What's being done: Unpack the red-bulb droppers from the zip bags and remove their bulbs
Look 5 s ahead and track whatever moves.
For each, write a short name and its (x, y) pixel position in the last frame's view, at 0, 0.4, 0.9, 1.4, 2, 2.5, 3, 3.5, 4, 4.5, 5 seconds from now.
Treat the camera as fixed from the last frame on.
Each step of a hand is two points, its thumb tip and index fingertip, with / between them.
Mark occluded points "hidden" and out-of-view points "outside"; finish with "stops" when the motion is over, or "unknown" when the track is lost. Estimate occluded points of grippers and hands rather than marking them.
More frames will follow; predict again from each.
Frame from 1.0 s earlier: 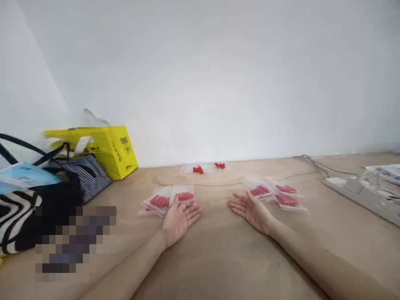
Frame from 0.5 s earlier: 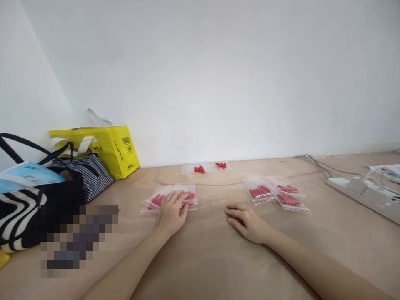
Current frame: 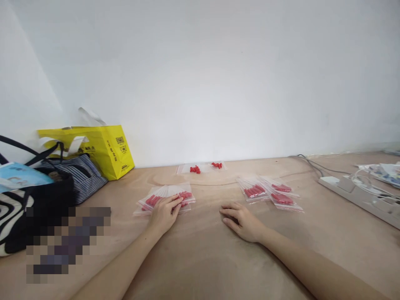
clear zip bag: (181, 195) (205, 200) (214, 197) (212, 198) (213, 200) (214, 201) (218, 207) (225, 213) (206, 212) (203, 212) (203, 213)
left hand: (180, 204)/(184, 200) (201, 208)/(207, 207) (208, 199)/(206, 208) (213, 204)/(212, 209) (217, 206)/(215, 211) (216, 210)/(211, 217) (209, 217)/(207, 217) (216, 223)/(220, 207) (200, 225)/(204, 212) (200, 223)/(207, 210) (199, 222)/(206, 207)
right hand: (226, 220)/(218, 214) (219, 218)/(215, 203) (218, 203)/(217, 206) (213, 213)/(212, 211) (216, 207)/(217, 214) (222, 198)/(221, 204) (225, 200)/(227, 197) (242, 220)/(242, 221) (220, 207)/(214, 205) (212, 222)/(210, 211) (216, 226)/(215, 214)

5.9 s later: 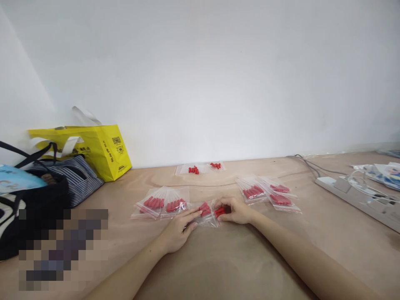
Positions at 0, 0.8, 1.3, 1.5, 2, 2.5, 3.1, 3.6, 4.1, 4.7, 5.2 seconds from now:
pair of red-bulb droppers: (217, 212) (228, 192) (225, 195) stops
bunch of three red-bulb droppers: hidden hidden hidden hidden hidden (202, 216) (211, 212) (220, 210) (242, 185) (233, 192) (231, 194)
right hand: (219, 221)/(215, 212) (229, 195)/(230, 196) (216, 211)/(214, 212) (212, 214)/(212, 214) (207, 222)/(206, 210) (206, 222)/(207, 213) (211, 219)/(211, 214) (218, 214)/(222, 208) (243, 182)/(246, 184) (231, 195)/(234, 196) (231, 196)/(233, 196)

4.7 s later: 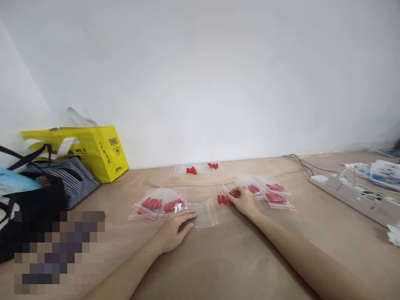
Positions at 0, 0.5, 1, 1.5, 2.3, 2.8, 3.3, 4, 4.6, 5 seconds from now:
clear zip bag: (199, 215) (198, 215) (198, 215) (191, 216) (198, 199) (178, 186) stops
clear zip bag: (173, 203) (173, 203) (173, 203) (174, 201) (166, 191) (175, 223) (198, 225) (194, 222) (189, 221) (188, 222)
left hand: (192, 224)/(198, 217) (192, 224)/(198, 217) (192, 224)/(198, 218) (170, 199)/(164, 199) (159, 188)/(159, 197) (174, 214)/(167, 208) (195, 232)/(195, 219) (205, 223)/(204, 217) (216, 227)/(208, 228) (202, 225)/(206, 227)
right hand: (228, 195)/(231, 195) (228, 196)/(230, 195) (230, 193)/(231, 199) (210, 213)/(218, 214) (214, 199)/(212, 196) (191, 196)/(185, 193) (216, 220)/(216, 212) (215, 218)/(212, 217) (217, 220)/(212, 219) (218, 220)/(210, 216)

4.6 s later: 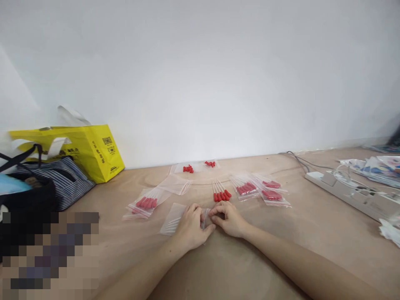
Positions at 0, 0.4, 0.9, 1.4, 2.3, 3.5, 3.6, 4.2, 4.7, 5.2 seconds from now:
left hand: (212, 226)/(204, 227) (198, 224)/(202, 226) (200, 224)/(202, 227) (201, 217)/(201, 223) (202, 222)/(207, 212) (191, 232)/(196, 210) (184, 233)/(190, 212) (184, 231)/(189, 214) stops
right hand: (214, 218)/(209, 218) (215, 219)/(207, 215) (213, 220)/(206, 221) (207, 223)/(205, 220) (206, 227)/(209, 231) (213, 229)/(209, 229) (214, 229)/(208, 230) (200, 236)/(198, 221) (200, 240)/(201, 225) (199, 241)/(198, 222)

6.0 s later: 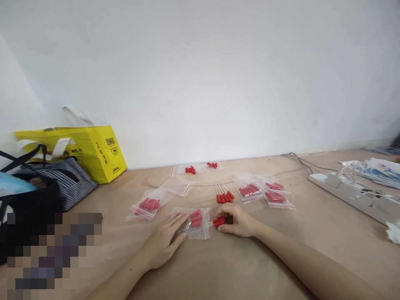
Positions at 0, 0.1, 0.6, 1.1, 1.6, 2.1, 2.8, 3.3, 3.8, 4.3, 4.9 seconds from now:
clear zip bag: (192, 223) (190, 222) (184, 219) (181, 214) (181, 215) (181, 214) (189, 223) stops
pair of red-bulb droppers: (215, 223) (216, 221) (224, 217) (218, 191) (211, 195) stops
pair of red-bulb droppers: hidden hidden hidden hidden hidden hidden hidden (194, 222) (205, 222) (238, 188) (232, 192)
left hand: (185, 234)/(190, 216) (183, 232)/(187, 215) (179, 228)/(184, 214) (174, 225)/(180, 211) (174, 225)/(178, 211) (174, 225)/(178, 210) (184, 231)/(190, 218) stops
right hand: (220, 230)/(216, 221) (222, 228)/(220, 224) (233, 223)/(228, 221) (219, 192)/(218, 192) (212, 198)/(211, 199) (206, 200)/(211, 199) (200, 232)/(195, 219) (199, 233)/(198, 221) (206, 228)/(202, 222) (238, 190)/(237, 188) (232, 196)/(228, 193)

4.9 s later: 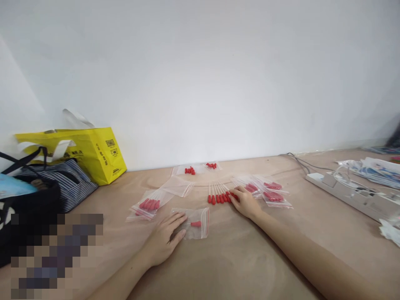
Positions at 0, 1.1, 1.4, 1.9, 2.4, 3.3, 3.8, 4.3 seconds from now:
clear zip bag: (191, 223) (190, 223) (189, 223) (189, 220) (188, 219) (164, 192) stops
clear zip bag: (151, 203) (151, 203) (151, 203) (151, 203) (151, 203) (149, 205) (177, 237) (192, 229)
red-bulb dropper: (193, 224) (192, 224) (215, 212) (238, 191) (236, 192) stops
left hand: (183, 230)/(189, 217) (184, 231)/(188, 217) (184, 230)/(188, 217) (181, 224)/(185, 216) (177, 217)/(179, 221) (144, 199)/(137, 198) (175, 255)/(177, 245) (197, 243)/(199, 218)
right hand: (231, 196)/(227, 193) (196, 227)/(199, 227) (219, 211)/(217, 212) (237, 192)/(238, 195) (236, 193)/(237, 196) (228, 202)/(229, 207) (224, 209)/(225, 212) (215, 234)/(211, 230)

